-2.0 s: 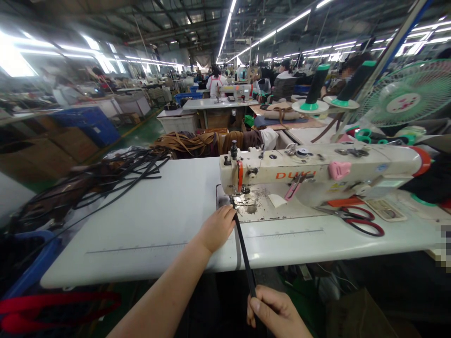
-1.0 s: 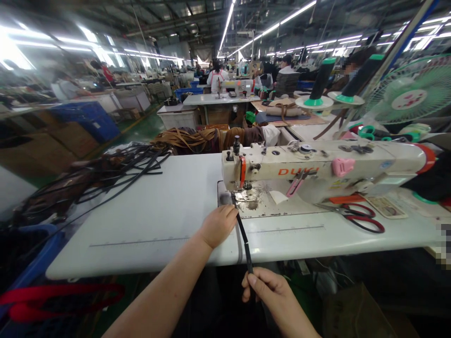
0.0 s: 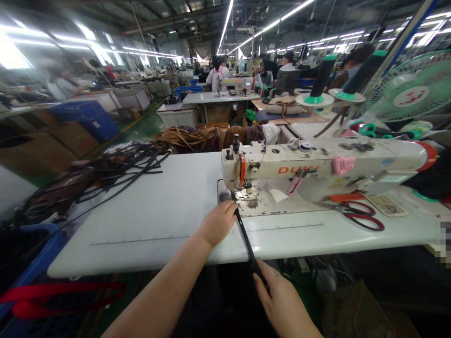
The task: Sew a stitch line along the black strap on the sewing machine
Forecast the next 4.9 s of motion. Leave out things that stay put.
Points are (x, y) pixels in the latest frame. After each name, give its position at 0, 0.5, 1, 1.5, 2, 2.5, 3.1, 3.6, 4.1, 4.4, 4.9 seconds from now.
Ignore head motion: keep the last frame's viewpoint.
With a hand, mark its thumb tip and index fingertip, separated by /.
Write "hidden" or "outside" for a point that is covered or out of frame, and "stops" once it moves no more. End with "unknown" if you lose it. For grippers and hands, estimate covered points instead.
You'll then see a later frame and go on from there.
left hand: (235, 214)/(238, 206) (226, 211)/(237, 205) (227, 212)/(237, 205) (226, 211)/(238, 205) (227, 211)/(237, 205) (226, 212)/(237, 205) (227, 212)/(237, 205) (230, 215)/(239, 205) (236, 216)/(238, 213) stops
right hand: (255, 274)/(248, 264) (244, 270)/(241, 276) (248, 266)/(247, 285) (251, 274)/(247, 267) (252, 271)/(248, 267) (243, 285)/(240, 292) (252, 273)/(251, 286) (252, 282)/(252, 315) (252, 294)/(251, 323) (250, 293)/(249, 322) (249, 293)/(250, 319)

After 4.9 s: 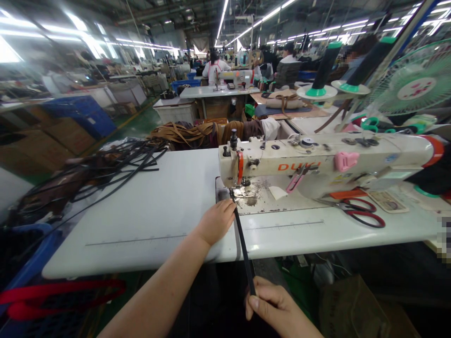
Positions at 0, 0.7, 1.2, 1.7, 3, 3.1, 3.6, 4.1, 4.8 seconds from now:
black strap: (244, 246) (242, 236) (243, 242) (244, 243) (242, 241) (242, 240) (243, 244) stops
right hand: (248, 294)/(248, 320) (240, 257)/(238, 268) (246, 270)/(243, 288) (248, 277)/(246, 297) (243, 272)/(239, 285) (244, 274)/(240, 289) (245, 280)/(241, 297) (245, 280)/(243, 302) (244, 282)/(246, 290)

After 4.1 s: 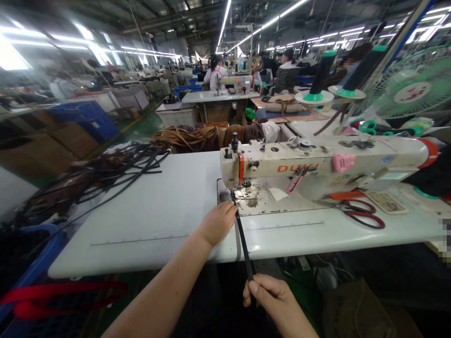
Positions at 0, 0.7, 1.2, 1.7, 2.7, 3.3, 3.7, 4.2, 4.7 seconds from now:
right hand: (247, 279)/(245, 301) (246, 280)/(247, 290) (237, 269)/(238, 270) (251, 271)/(246, 263) (249, 274)/(250, 294) (249, 266)/(243, 273) (248, 269)/(244, 282) (247, 270)/(245, 285) (247, 271)/(245, 289)

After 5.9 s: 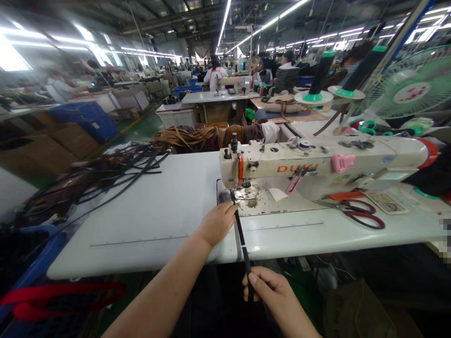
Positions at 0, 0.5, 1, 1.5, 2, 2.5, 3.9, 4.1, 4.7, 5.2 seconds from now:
right hand: (247, 271)/(243, 287) (247, 274)/(244, 292) (247, 275)/(244, 296) (247, 280)/(248, 300) (247, 268)/(239, 276) (246, 274)/(244, 293) (243, 282)/(247, 293) (241, 275)/(242, 283) (245, 274)/(241, 289) (246, 273)/(244, 291)

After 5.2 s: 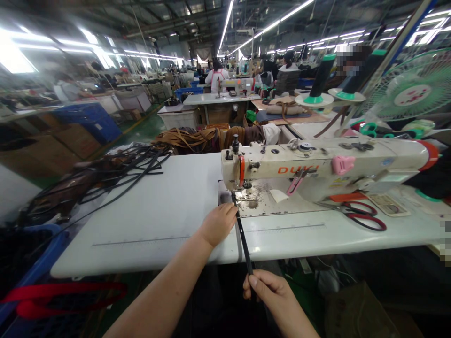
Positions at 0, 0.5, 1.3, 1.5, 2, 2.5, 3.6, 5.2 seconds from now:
left hand: (236, 214)/(238, 214) (235, 213)/(240, 208) (236, 214)/(238, 213) (236, 215)/(239, 211) (236, 215)/(239, 212) (235, 214)/(238, 214) (227, 212)/(236, 204) (237, 215)/(240, 212)
right hand: (247, 273)/(244, 291) (247, 273)/(245, 296) (243, 269)/(243, 275) (242, 256)/(246, 268) (243, 248)/(238, 261) (248, 266)/(244, 292) (250, 280)/(244, 273) unknown

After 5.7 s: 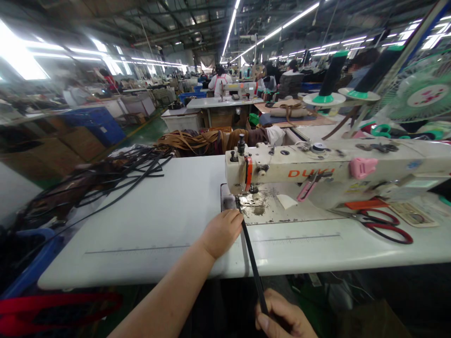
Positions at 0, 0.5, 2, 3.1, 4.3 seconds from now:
black strap: (252, 260) (251, 256) (250, 259) (247, 250) (238, 245)
left hand: (242, 224)/(242, 225) (239, 224)/(242, 222) (241, 224)/(243, 221) (240, 224)/(243, 220) (235, 215)/(242, 213)

